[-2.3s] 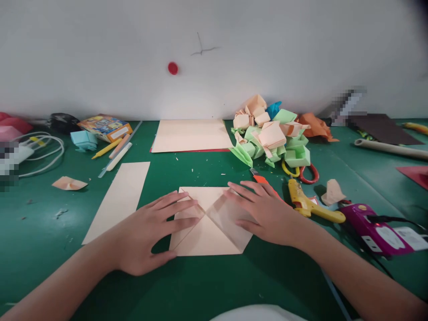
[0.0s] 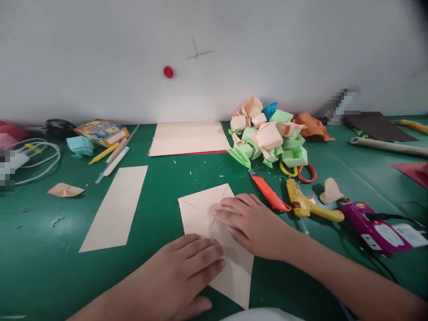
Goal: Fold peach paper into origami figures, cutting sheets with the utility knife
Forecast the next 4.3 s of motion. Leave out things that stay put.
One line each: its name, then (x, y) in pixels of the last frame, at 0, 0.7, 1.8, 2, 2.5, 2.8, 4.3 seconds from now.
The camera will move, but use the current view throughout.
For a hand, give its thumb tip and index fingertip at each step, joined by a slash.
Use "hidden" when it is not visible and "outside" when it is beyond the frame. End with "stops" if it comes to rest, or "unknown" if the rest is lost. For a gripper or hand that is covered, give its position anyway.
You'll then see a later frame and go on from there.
folded peach paper square: (217, 230) (219, 228) (217, 217) (217, 218) (216, 213) (216, 215) (216, 217)
left hand: (214, 301)/(226, 266) (209, 272)/(218, 246) (202, 265)/(212, 245) (200, 251)/(210, 253) (197, 243)/(203, 236) (197, 247)/(207, 249) (184, 257)/(196, 264)
right hand: (231, 227)/(214, 214) (232, 221)/(217, 208) (235, 250)/(230, 253) (235, 262)/(249, 258) (226, 227)/(238, 228) (227, 226)/(233, 226) (225, 225)/(224, 221)

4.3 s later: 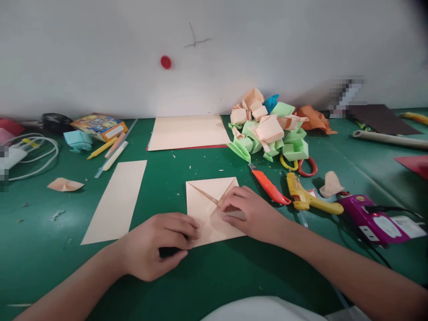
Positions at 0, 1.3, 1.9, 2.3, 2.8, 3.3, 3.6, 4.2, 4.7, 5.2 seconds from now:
left hand: (184, 248)/(195, 255) (188, 255)/(197, 257) (196, 252)/(194, 255) stops
right hand: (224, 217)/(223, 213) (223, 216)/(224, 214) (225, 218)/(224, 215) (224, 281)/(207, 249) (222, 289)/(199, 245) (218, 279)/(203, 245) (222, 260)/(209, 246) (234, 251)/(219, 245) (248, 242)/(233, 245) (253, 236)/(243, 244)

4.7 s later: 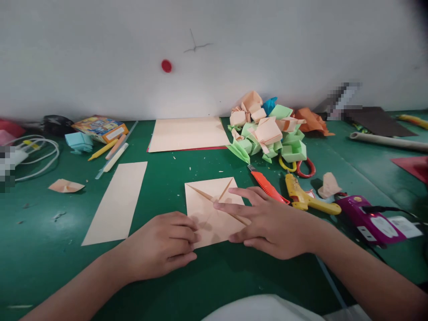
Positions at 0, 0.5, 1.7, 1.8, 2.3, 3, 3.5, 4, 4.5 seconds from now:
folded peach paper square: (214, 210) (214, 210) (215, 208) (212, 205) (210, 200) (214, 210) stops
left hand: (196, 253)/(195, 257) (196, 253)/(194, 257) (192, 247)/(193, 250) (190, 243)/(193, 244) (189, 236)/(191, 239) (189, 243)/(200, 245) (192, 245)/(204, 236) (191, 244)/(203, 237) (193, 242)/(210, 236)
right hand: (248, 242)/(233, 246) (253, 237)/(243, 244) (258, 218)/(256, 227) (255, 215)/(251, 222) (246, 212)/(243, 218) (233, 228)/(216, 194) (228, 244)/(212, 204) (229, 242)/(211, 210) (232, 254)/(211, 210)

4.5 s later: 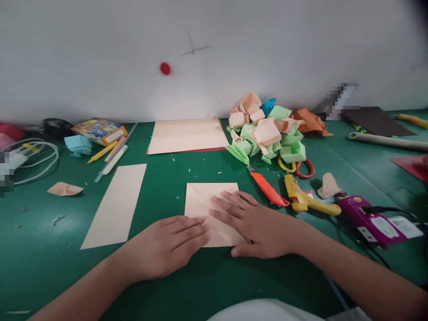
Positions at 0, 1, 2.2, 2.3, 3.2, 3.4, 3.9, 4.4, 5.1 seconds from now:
folded peach paper square: (213, 213) (210, 204) stops
left hand: (192, 245)/(210, 238) (191, 226)/(201, 219) (185, 225)/(204, 215) (183, 224)/(204, 217) (178, 225)/(202, 217) (177, 225)/(202, 218) (195, 256)/(205, 219) (195, 262)/(202, 217) (193, 237)/(204, 223)
right hand: (231, 256)/(211, 212) (235, 226)/(217, 220) (225, 199)/(220, 197) (226, 198)/(220, 196) (235, 221)/(213, 210) (235, 220)/(213, 210) (236, 229)/(214, 213) (227, 264)/(215, 213) (226, 246)/(217, 217)

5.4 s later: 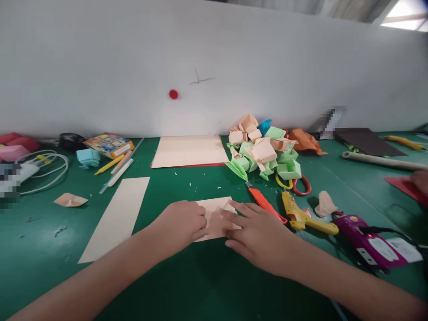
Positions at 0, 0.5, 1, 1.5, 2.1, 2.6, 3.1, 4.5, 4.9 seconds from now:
folded peach paper square: (211, 218) (210, 221) (213, 221) (214, 227) (213, 229) (213, 229) (211, 229) stops
left hand: (205, 228)/(198, 235) (204, 227)/(212, 191) (203, 226)/(205, 209) (199, 221)/(203, 222) (191, 240)/(206, 224) (204, 256)/(213, 230) (207, 267)/(216, 229) (195, 258)/(206, 229) (189, 235)/(195, 211)
right hand: (228, 242)/(228, 236) (224, 218)/(216, 211) (227, 205)/(214, 199) (231, 218)/(221, 218) (234, 237)/(222, 226) (237, 247)/(221, 229) (228, 258)/(210, 233) (237, 254)/(215, 235) (237, 238)/(219, 230)

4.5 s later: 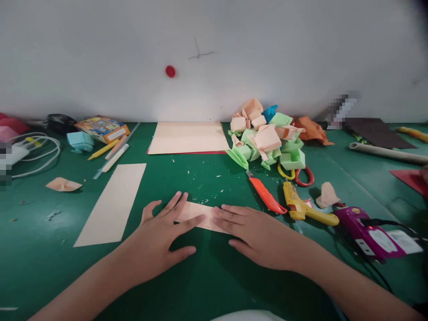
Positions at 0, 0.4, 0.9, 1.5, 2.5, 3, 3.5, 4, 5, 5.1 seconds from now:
folded peach paper square: (206, 218) (205, 217) (210, 219) (204, 223) (208, 219) (211, 218) (206, 209) (209, 207) stops
left hand: (190, 244)/(202, 217) (185, 223)/(191, 199) (180, 217)/(191, 211) (189, 240)/(204, 228) (196, 251)/(214, 240) (184, 237)/(206, 233) (186, 231)/(203, 229) (187, 231)/(204, 224) (189, 221)/(192, 219) (187, 219)/(191, 219)
right hand: (232, 242)/(211, 223) (233, 227)/(215, 218) (237, 211)/(221, 207) (239, 228)/(224, 209) (237, 240)/(216, 215) (232, 256)/(213, 218) (232, 233)/(216, 225) (235, 220)/(222, 214) (233, 229)/(219, 213) (234, 225)/(219, 214)

